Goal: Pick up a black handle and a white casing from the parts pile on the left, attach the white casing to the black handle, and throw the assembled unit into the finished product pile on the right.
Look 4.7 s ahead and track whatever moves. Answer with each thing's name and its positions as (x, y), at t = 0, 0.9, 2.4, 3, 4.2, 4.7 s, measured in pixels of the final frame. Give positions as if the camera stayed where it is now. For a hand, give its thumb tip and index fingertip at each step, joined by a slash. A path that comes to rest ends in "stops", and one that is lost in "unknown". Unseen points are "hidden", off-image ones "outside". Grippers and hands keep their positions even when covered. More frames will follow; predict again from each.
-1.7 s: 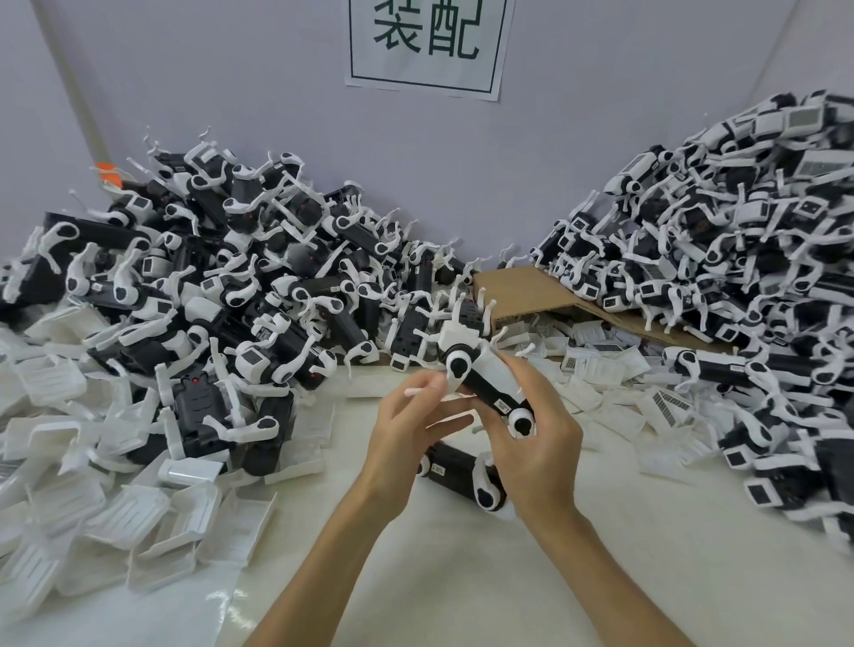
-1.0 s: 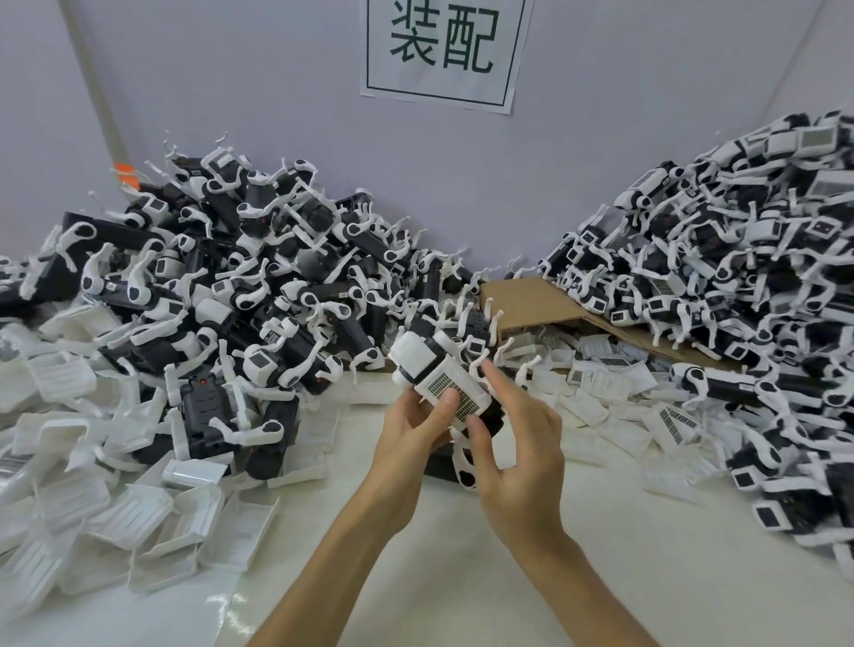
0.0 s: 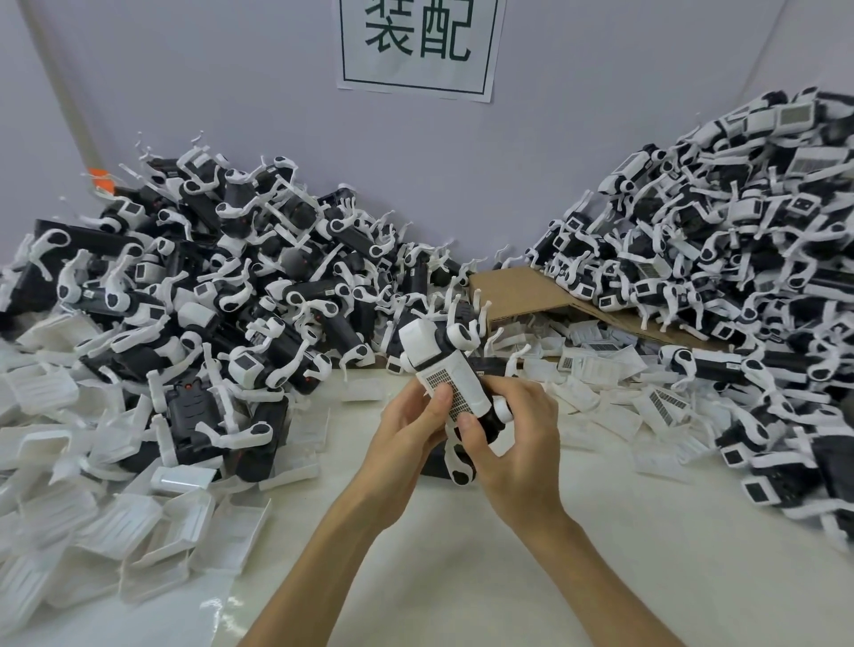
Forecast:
black handle with white arms: (451, 378) (434, 397) (530, 426) outside hidden hidden
black handle with white arms: (444, 463) (444, 463) (369, 432) (382, 429) (438, 401) (444, 398)
white casing with barcode: (454, 388) (438, 406) (528, 427) hidden hidden hidden
white casing with barcode: hidden hidden hidden hidden (559, 426) (496, 398)
left hand: (450, 380)/(471, 371) (445, 421)/(423, 356) (430, 425)/(399, 392) (414, 403)/(431, 373) (427, 404)/(442, 401) (445, 409)/(460, 396)
right hand: (464, 408)/(469, 381) (454, 416)/(465, 377) (529, 465)/(515, 460) (595, 157)/(585, 142) (561, 444)/(558, 402) (492, 402)/(485, 382)

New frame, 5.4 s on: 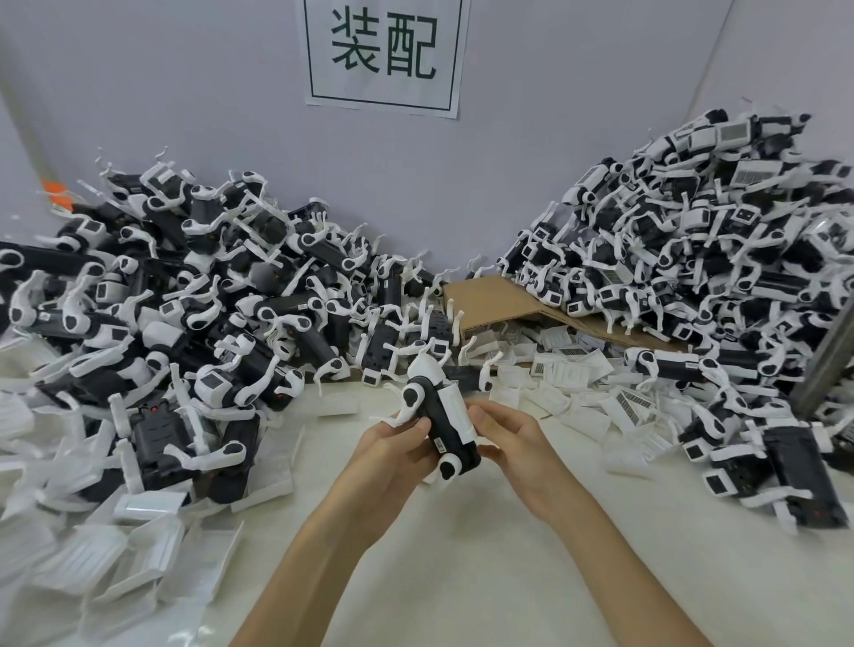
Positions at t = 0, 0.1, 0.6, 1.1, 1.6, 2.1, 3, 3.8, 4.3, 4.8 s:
black handle with white arms: (442, 416) (441, 415) (441, 419) (444, 419) (442, 421) (427, 429) (418, 426) (456, 434) (495, 398) (824, 54)
white casing with barcode: (456, 411) (456, 411) (453, 418) (452, 417) (448, 421) (431, 430) (443, 431) (446, 445) (499, 395) hidden
left hand: (431, 419)/(453, 412) (429, 417)/(452, 408) (430, 423)/(451, 413) (433, 421)/(454, 412) (463, 435)/(458, 411) (444, 419)/(440, 406) (415, 455)/(409, 415) (447, 409)/(435, 362) (325, 391)/(344, 375) (369, 396)/(374, 391)
right hand: (469, 408)/(450, 402) (470, 407)/(449, 404) (466, 411)/(449, 408) (461, 402)/(429, 410) (457, 415)/(438, 419) (437, 422)/(429, 416) (426, 453)/(427, 400) (459, 419)/(460, 416) (516, 380)/(494, 379) (541, 239)/(538, 223)

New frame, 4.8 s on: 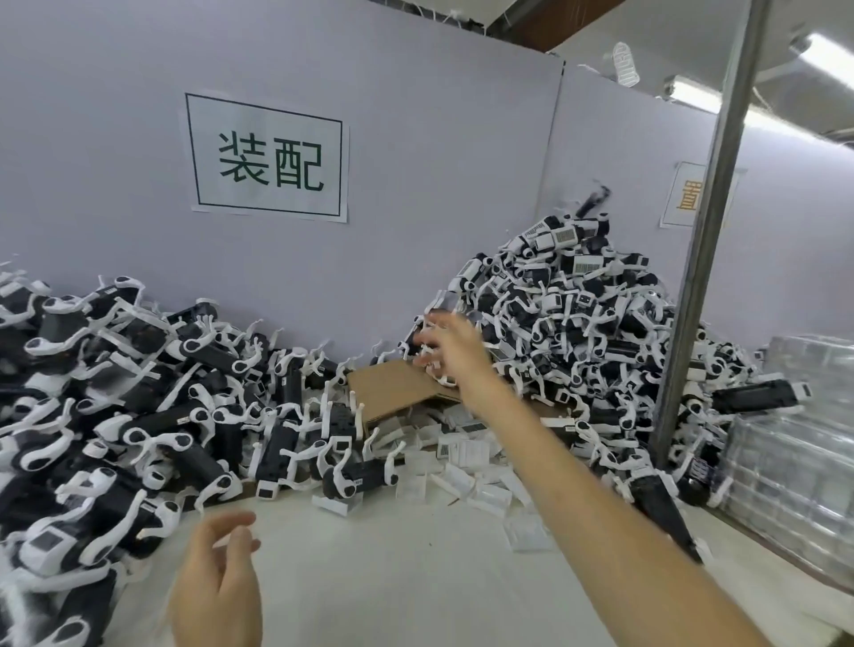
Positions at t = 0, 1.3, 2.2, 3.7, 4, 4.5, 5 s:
black handle with white arms: (360, 475) (320, 494) (271, 542) (296, 532) (300, 534) (293, 538) (302, 544)
white casing with barcode: hidden hidden (414, 508) (324, 523) (316, 532) (298, 535) (305, 546)
left hand: (253, 525)/(262, 515) (330, 522)/(346, 520) (297, 520)/(300, 520) (272, 511)/(317, 499) (316, 515)/(330, 504) (320, 521)/(316, 506) (312, 523)/(322, 507)
right hand: (422, 336)/(418, 322) (353, 492)/(331, 494) (388, 527)/(406, 503) (336, 522)/(325, 526) (327, 526)/(317, 532) (310, 540)/(319, 534) (304, 544)/(301, 515)

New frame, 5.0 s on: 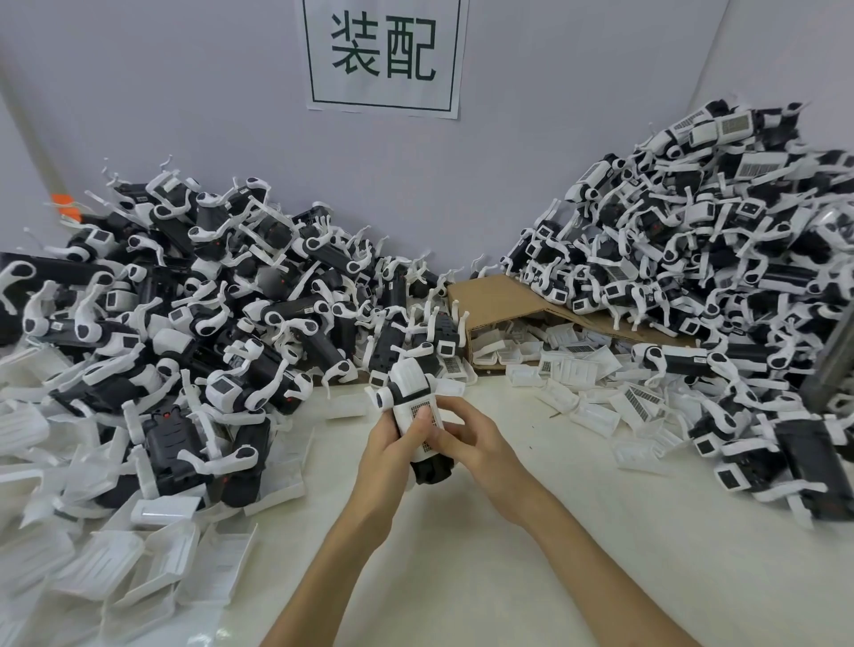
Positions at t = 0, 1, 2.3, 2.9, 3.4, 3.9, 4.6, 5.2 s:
black handle with white arms: (446, 331) (446, 331) (446, 331) (441, 333) (450, 324) (465, 420) (388, 398) (409, 388)
white casing with barcode: (450, 387) (450, 387) (450, 387) (450, 387) (450, 387) (450, 406) (451, 432) (461, 403)
left hand: (428, 405)/(435, 394) (429, 414)/(409, 388) (433, 443)/(415, 407) (435, 471)/(413, 429) (432, 457)/(419, 425) (447, 405)/(478, 431) (386, 393)/(403, 411) (414, 403)/(417, 396)
right hand: (421, 422)/(416, 398) (454, 400)/(465, 398) (470, 336)/(461, 327) (453, 361)/(447, 324) (487, 309)/(473, 319) (469, 370)/(444, 380) (449, 440)/(449, 436) (461, 404)/(457, 372)

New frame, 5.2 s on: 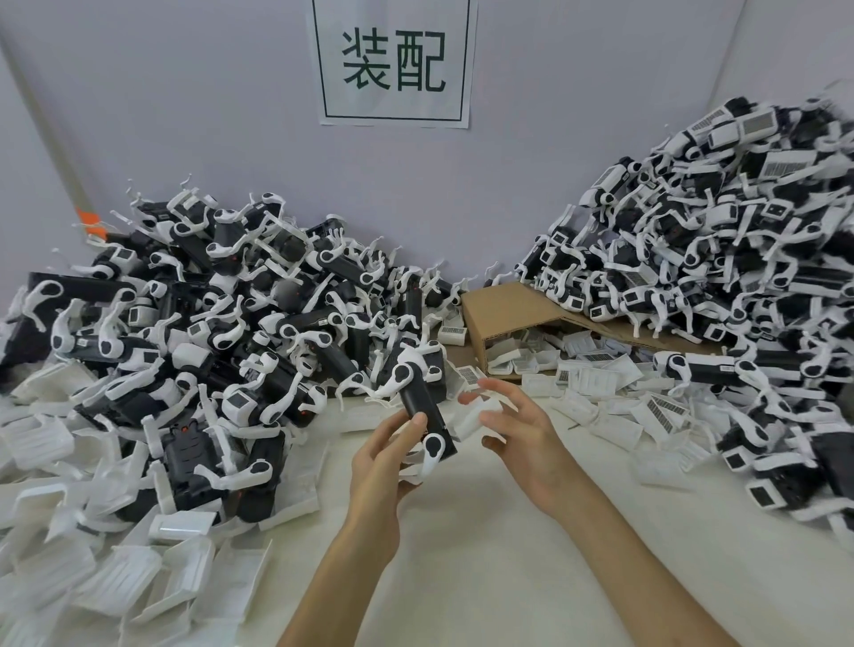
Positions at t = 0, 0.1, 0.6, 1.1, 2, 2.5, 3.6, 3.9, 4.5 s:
black handle with white arms: (422, 402) (433, 405) (456, 418) (450, 416) (458, 408) (451, 415) (446, 427) (442, 423) (423, 426)
white casing with barcode: (475, 416) (476, 417) (471, 419) (461, 413) (464, 406) (455, 418) (446, 433) (442, 426) (422, 428)
left hand: (427, 417)/(430, 410) (436, 419)/(435, 407) (454, 425)/(462, 406) (449, 422)/(463, 422) (462, 416)/(477, 423) (457, 432)/(461, 421) (464, 446)/(453, 430) (450, 426)/(453, 421) (422, 413)/(437, 413)
right hand: (475, 418)/(471, 385) (473, 413)/(468, 379) (470, 415)/(464, 402) (469, 413)/(460, 409) (474, 398)/(432, 410) (459, 421)/(434, 416) (459, 413)/(429, 422) (457, 413)/(432, 413) (438, 437)/(424, 413)

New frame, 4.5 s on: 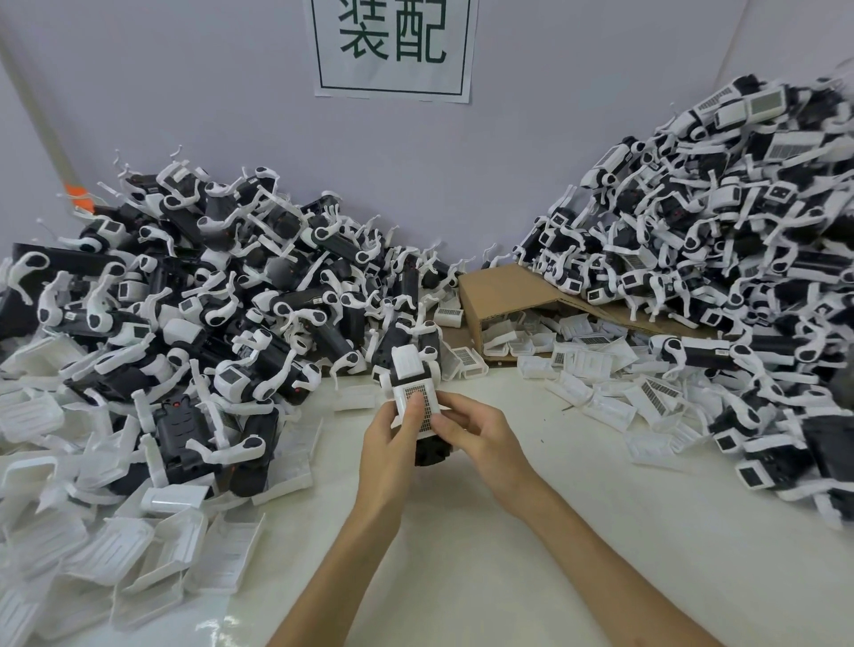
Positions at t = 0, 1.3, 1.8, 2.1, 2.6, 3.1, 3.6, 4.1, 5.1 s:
black handle with white arms: (418, 404) (412, 413) (435, 408) (457, 417) (497, 440) outside hidden hidden hidden
black handle with white arms: (391, 341) (391, 341) (391, 341) (391, 341) (391, 341) (391, 341) (391, 341) (381, 343) (488, 370)
white casing with barcode: (416, 407) (423, 429) (438, 417) (455, 418) (494, 436) hidden hidden hidden hidden
left hand: (417, 391)/(432, 392) (408, 449)/(428, 412) (436, 444)/(432, 395) (447, 426)/(447, 397) (336, 389)/(358, 383) (383, 400)/(403, 399) (446, 460)/(436, 425) (436, 446)/(437, 424) (409, 405)/(393, 381)
right hand: (432, 415)/(419, 391) (439, 417)/(436, 399) (455, 387)/(449, 379) (476, 388)/(466, 383) (528, 425)/(507, 428) (595, 123)/(588, 123) (496, 360)/(494, 337) (384, 360)/(402, 344) (513, 394)/(515, 377)

